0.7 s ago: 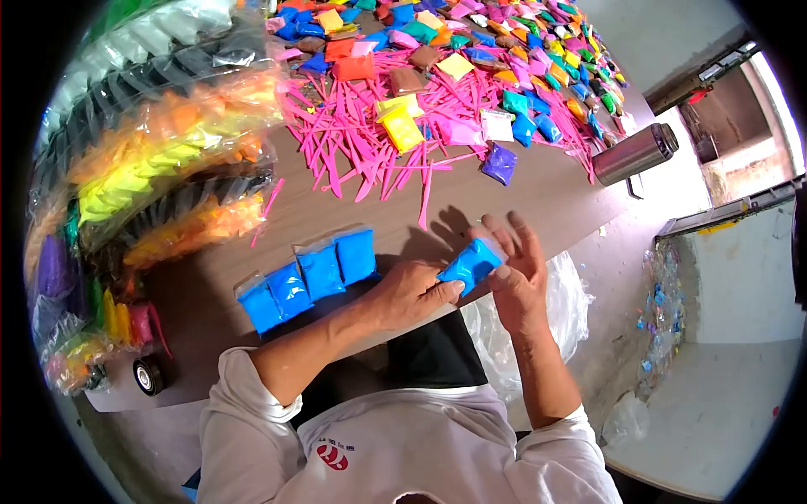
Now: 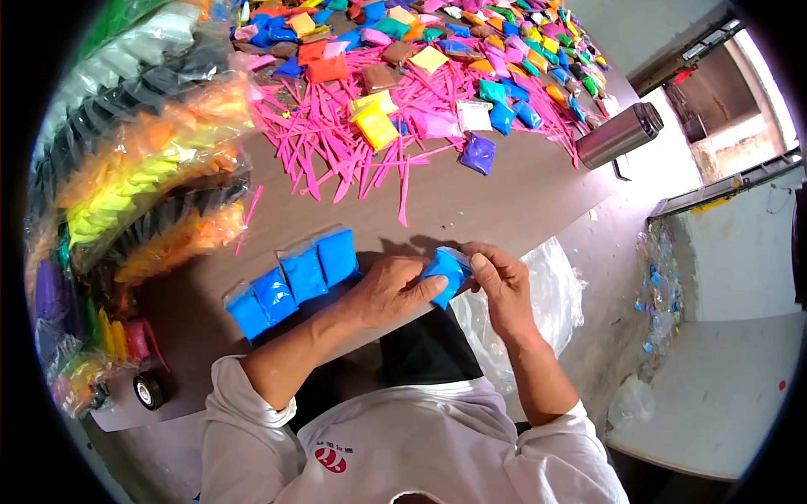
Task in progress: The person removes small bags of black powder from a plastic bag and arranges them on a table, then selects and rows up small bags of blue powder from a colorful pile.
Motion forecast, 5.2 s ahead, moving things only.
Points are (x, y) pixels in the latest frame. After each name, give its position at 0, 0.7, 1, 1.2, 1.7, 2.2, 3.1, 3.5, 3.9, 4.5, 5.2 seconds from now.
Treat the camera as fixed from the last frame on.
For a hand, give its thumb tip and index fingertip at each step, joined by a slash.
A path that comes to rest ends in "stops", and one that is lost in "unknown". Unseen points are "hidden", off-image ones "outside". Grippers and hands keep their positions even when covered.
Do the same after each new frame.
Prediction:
right hand: (465, 267)/(457, 257) (473, 274)/(464, 286) (472, 280)/(460, 284) (469, 281)/(459, 285) (466, 281)/(461, 287) (459, 283)/(454, 282) (462, 278)/(462, 278) (461, 283)/(461, 278) (454, 274)/(457, 277) (505, 260)/(493, 271) (457, 276)/(455, 277)

